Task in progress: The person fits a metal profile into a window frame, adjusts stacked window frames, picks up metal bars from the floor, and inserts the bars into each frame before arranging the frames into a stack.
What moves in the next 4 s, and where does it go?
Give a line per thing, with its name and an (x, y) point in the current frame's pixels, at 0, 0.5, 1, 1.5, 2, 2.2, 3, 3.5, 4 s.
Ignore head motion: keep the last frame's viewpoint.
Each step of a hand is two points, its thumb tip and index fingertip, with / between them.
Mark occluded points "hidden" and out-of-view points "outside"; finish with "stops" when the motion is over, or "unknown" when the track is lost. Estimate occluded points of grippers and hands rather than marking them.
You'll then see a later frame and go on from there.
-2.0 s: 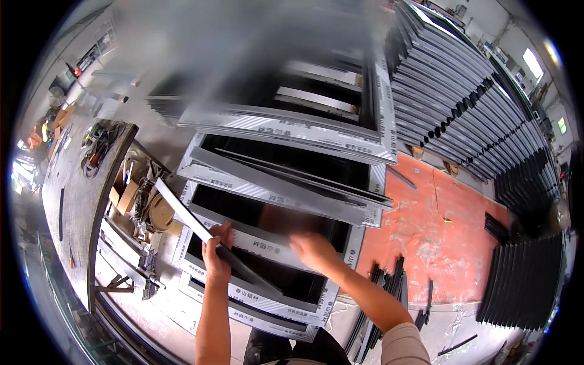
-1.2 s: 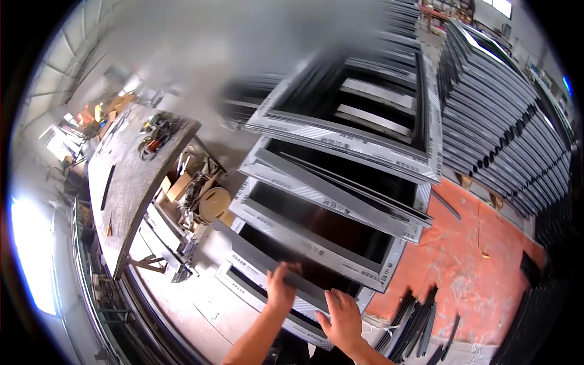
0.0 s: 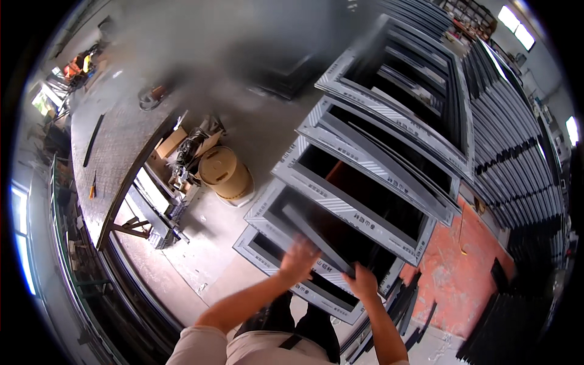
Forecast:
short gray metal profile: (318, 241) (326, 237) (321, 248) (316, 258) (344, 214) (342, 218) (310, 269) (385, 209) (346, 250)
window frame with printed film: (354, 205) (354, 205) (354, 205) (354, 205) (350, 222) (347, 225) (320, 267) (318, 275) (318, 275)
window frame with printed film: (321, 255) (321, 254) (318, 263) (316, 267) (321, 265) (321, 265) hidden hidden hidden
left hand: (311, 273)/(321, 252) (302, 257)/(315, 248) (301, 269)/(313, 255) (295, 278)/(310, 259) (329, 236)/(343, 210) (329, 244)/(337, 215) (298, 289)/(312, 258) (348, 229)/(349, 221) (310, 154)/(316, 137)
right hand: (343, 274)/(354, 265) (341, 274)/(352, 266) (338, 283)/(348, 274) (340, 295)/(350, 285) (378, 246)/(384, 230) (376, 251)/(381, 235) (349, 298)/(353, 278) (412, 275)/(429, 243) (364, 272)/(375, 245)

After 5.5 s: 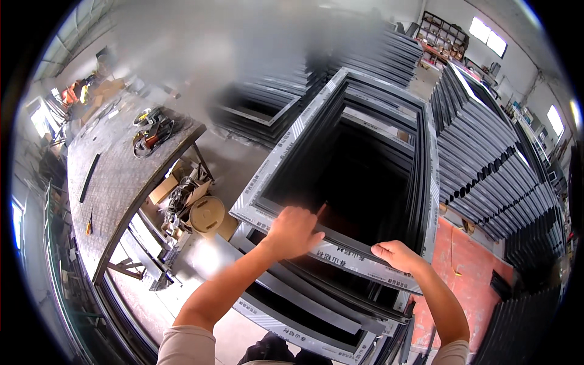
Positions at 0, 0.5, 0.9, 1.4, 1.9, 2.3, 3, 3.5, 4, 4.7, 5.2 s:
window frame with printed film: (351, 169) (350, 167) (347, 168) (349, 172) (346, 169) (340, 169) (343, 180) (349, 185) (347, 189) (345, 190) (339, 182)
left hand: (320, 234)/(312, 222) (347, 276)/(351, 230) (342, 249)/(343, 235) (343, 257)/(343, 241) (337, 265)/(341, 245) (332, 265)/(336, 246) (286, 258)/(290, 232) (292, 265)/(296, 232) (312, 285)/(316, 242) (311, 271)/(313, 251) (315, 277)/(311, 257)
right hand: (372, 251)/(371, 253) (276, 140)/(288, 133) (274, 185)/(290, 177) (278, 206)/(290, 205) (277, 218)/(282, 215) (272, 219)/(282, 216) (364, 231)/(365, 231) (387, 257)/(390, 245) (376, 249)/(377, 235) (365, 280)/(365, 278) (359, 305)/(376, 284)

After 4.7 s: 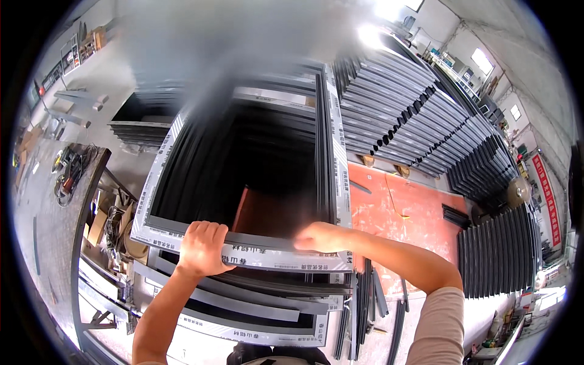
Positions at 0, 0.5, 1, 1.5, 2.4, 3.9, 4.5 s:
short gray metal profile: (215, 299) (215, 299) (215, 299) (211, 297) (222, 299) (371, 345) (372, 345)
bundle of long gray and black metal bars: (255, 287) (255, 287) (255, 287) (255, 287) (245, 301) (381, 346) (383, 346)
window frame with printed film: (248, 164) (241, 157) (246, 169) (243, 181) stops
window frame with printed film: (245, 294) (245, 294) (245, 294) (245, 294) (245, 294) (242, 317) (264, 350)
left hand: (233, 257)/(223, 235) (240, 262)/(225, 242) (244, 274)/(228, 242) unknown
right hand: (293, 249)/(296, 247) (300, 276)/(309, 249) (321, 223)/(324, 208) (280, 332)/(276, 320) (290, 328)/(272, 303) outside outside

